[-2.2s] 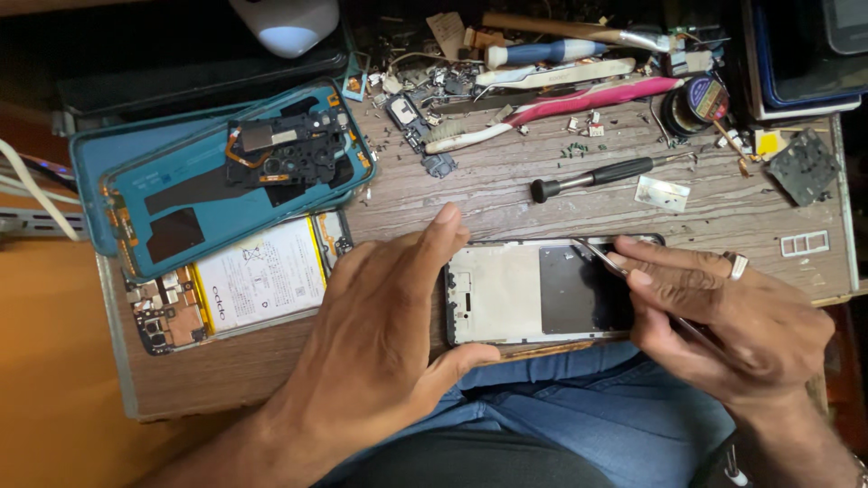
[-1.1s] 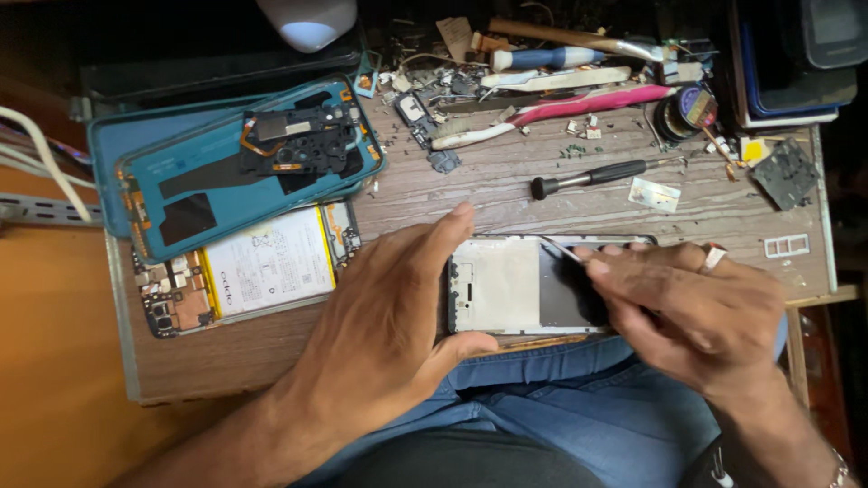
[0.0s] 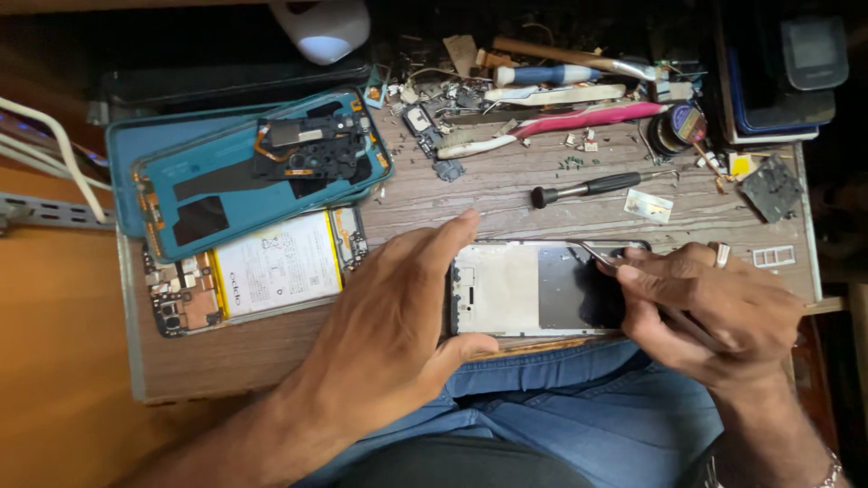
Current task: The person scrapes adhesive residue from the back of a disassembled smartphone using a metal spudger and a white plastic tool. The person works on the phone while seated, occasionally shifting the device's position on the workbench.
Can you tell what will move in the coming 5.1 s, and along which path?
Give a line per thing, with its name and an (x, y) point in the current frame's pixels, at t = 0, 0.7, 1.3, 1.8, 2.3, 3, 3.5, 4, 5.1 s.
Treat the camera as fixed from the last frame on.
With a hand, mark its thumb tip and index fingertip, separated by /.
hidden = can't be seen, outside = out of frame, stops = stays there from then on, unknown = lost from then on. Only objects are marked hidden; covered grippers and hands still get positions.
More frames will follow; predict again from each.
metal tweezers: (658, 300) (604, 294) (615, 296) (599, 293) (618, 298) (619, 293) (594, 290) (586, 289) (637, 239)
left hand: (491, 354)/(458, 217) (480, 348)/(453, 222) (478, 345)/(446, 224) (474, 344)/(445, 223) (477, 348)/(446, 224) (481, 347)/(453, 223) (487, 346)/(459, 221) (484, 345)/(455, 224) (490, 342)/(471, 239)
right hand: (623, 273)/(631, 271) (593, 290)/(587, 278) (597, 289)/(599, 280) (589, 294)/(588, 286) (595, 292)/(602, 279) (591, 290)/(594, 276) (584, 292)/(572, 262) (565, 298)/(560, 276) (610, 227)/(603, 202)

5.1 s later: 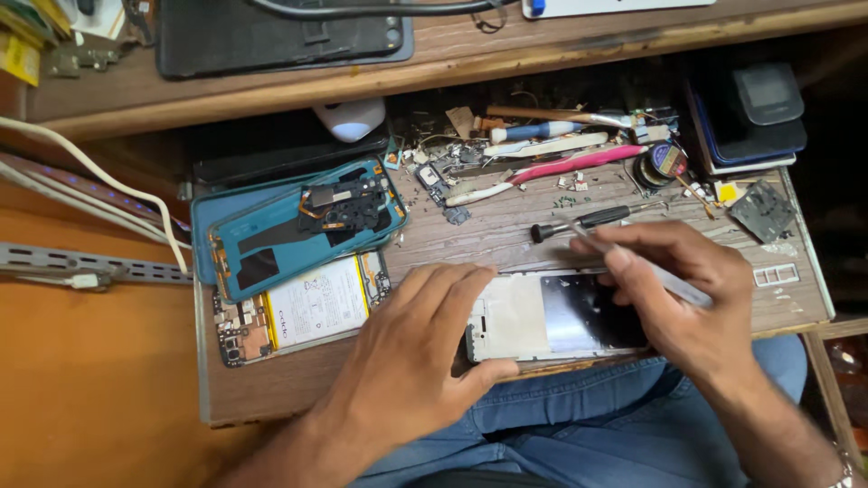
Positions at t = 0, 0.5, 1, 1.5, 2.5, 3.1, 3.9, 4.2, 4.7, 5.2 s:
metal tweezers: (643, 266) (596, 246) (587, 278) (586, 277) (587, 278) (585, 281) (576, 282) (590, 284) stops
left hand: (509, 367)/(484, 273) (521, 282)/(510, 275) (505, 287)/(503, 269) (500, 287)/(502, 271) (493, 292)/(492, 285) (511, 248)/(491, 252) (551, 235)/(545, 216) (474, 279)/(463, 269) (498, 283)/(483, 284) (482, 293)/(485, 296)
right hand: (615, 256)/(607, 234) (584, 286)/(562, 252) (573, 300)/(556, 264) (567, 297)/(554, 257) (566, 296)/(556, 261) (572, 297)/(554, 263) (567, 311)/(554, 277) (569, 300)/(556, 266) stops

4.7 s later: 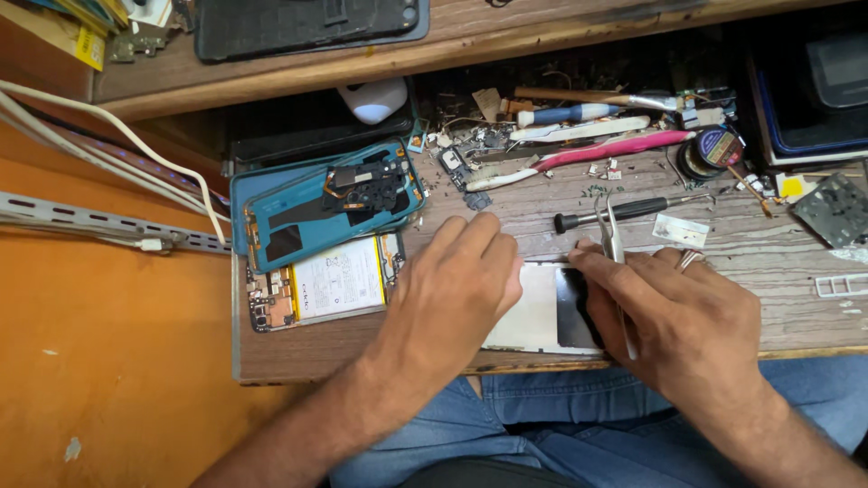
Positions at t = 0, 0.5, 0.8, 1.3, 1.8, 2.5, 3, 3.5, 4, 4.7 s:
left hand: (514, 269)/(498, 268) (498, 279)/(500, 282) (505, 282)/(495, 279) (498, 246)/(484, 248) (790, 278)/(822, 246) (509, 274)/(495, 265) (489, 282)/(495, 276) (495, 291)/(502, 271) (491, 286)/(495, 274) (492, 243)/(470, 241)
right hand: (596, 290)/(582, 256) (595, 291)/(580, 256) (597, 289)/(579, 256) (592, 292)/(577, 258) (577, 307)/(583, 271) (586, 288)/(573, 255) stops

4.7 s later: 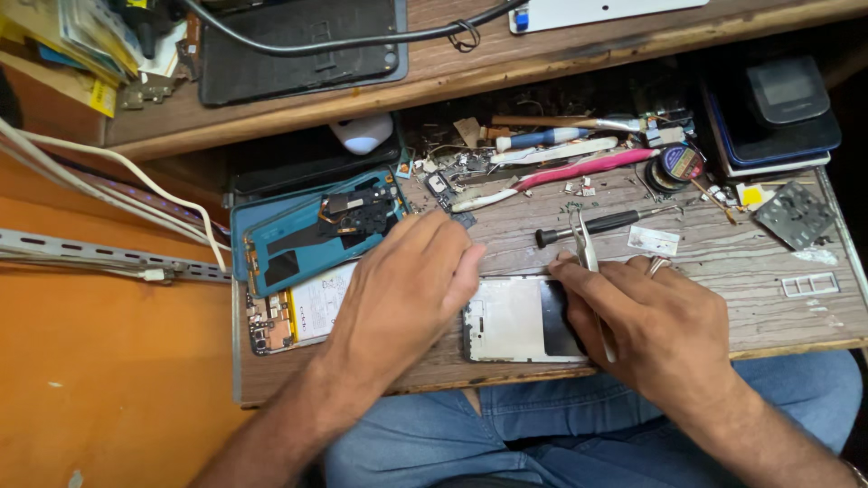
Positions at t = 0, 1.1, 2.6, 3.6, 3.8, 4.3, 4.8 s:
left hand: (480, 256)/(459, 256) (483, 292)/(469, 280) (472, 282)/(465, 273) (567, 276)/(574, 254) (460, 268)/(452, 256) (472, 290)/(469, 280) (458, 301)/(459, 291)
right hand: (574, 300)/(559, 263) (574, 300)/(560, 266) (572, 301)/(558, 268) (576, 312)/(567, 282) (572, 302)/(557, 273) stops

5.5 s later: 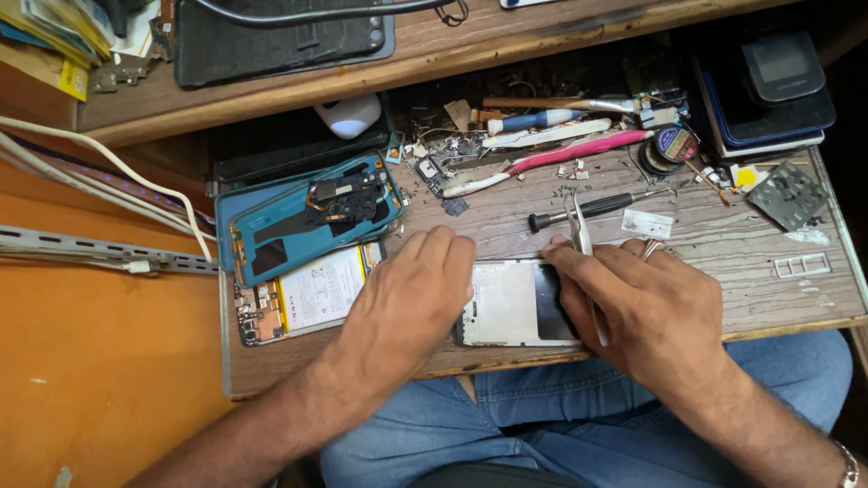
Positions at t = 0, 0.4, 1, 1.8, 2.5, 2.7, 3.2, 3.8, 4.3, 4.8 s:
white and black smartphone frame: (545, 302) (544, 303) (544, 302) (546, 304) (497, 265) (492, 266) (485, 269) (483, 276) stops
metal tweezers: (590, 268) (589, 269) (588, 268) (592, 255) (610, 247) (618, 263) (596, 231) (635, 252) (609, 282) (616, 287)
left hand: (454, 279)/(452, 270) (465, 263)/(455, 262) (460, 264)/(450, 265) (488, 318)/(451, 263) (501, 193)/(513, 176) (477, 200)/(501, 168) (472, 211)/(502, 187) (469, 219)/(515, 189) (491, 228)/(517, 199) (491, 232)/(507, 219)
right hand: (567, 284)/(553, 250) (567, 285)/(553, 249) (565, 284)/(552, 251) (572, 284)/(554, 257) (552, 262)/(559, 232) (581, 245)/(573, 230) (567, 214)/(587, 151) (606, 223)/(599, 188) (570, 245)/(578, 212) (566, 246)/(576, 225)

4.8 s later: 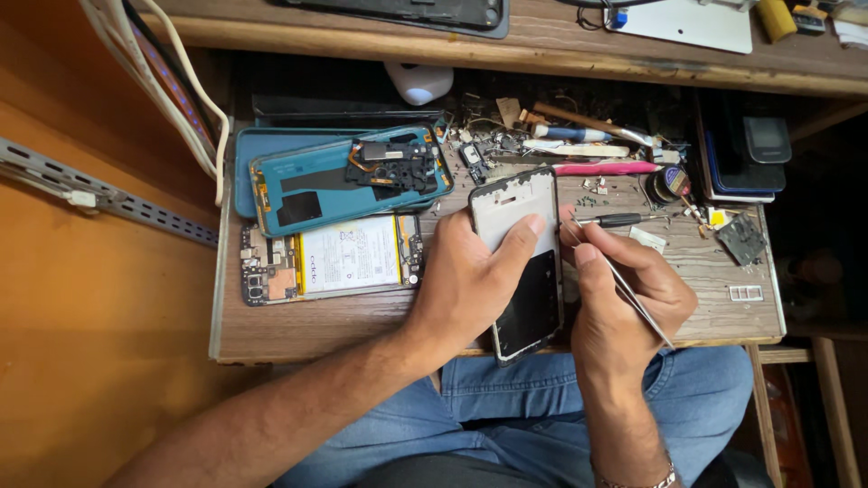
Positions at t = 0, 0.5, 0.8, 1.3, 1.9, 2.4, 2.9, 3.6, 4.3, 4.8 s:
metal tweezers: (623, 287) (621, 283) (614, 284) (612, 270) (616, 282) (618, 283) (620, 283) (630, 275) (624, 268) (612, 283)
left hand: (533, 222)/(541, 214) (533, 227)/(538, 231) (534, 226)/(534, 228) (533, 230)/(537, 225) (533, 225)/(536, 224) (535, 225)/(536, 226) (534, 228)/(538, 220) (536, 230)/(537, 231) stops
right hand: (583, 247)/(594, 230) (579, 243)/(589, 229) (576, 240)/(587, 223) (572, 232)/(583, 211) (578, 246)/(589, 234) (581, 246)/(592, 236) (578, 243)/(588, 235) (588, 235)/(601, 226) (584, 231)/(595, 227) (572, 225)/(596, 211)

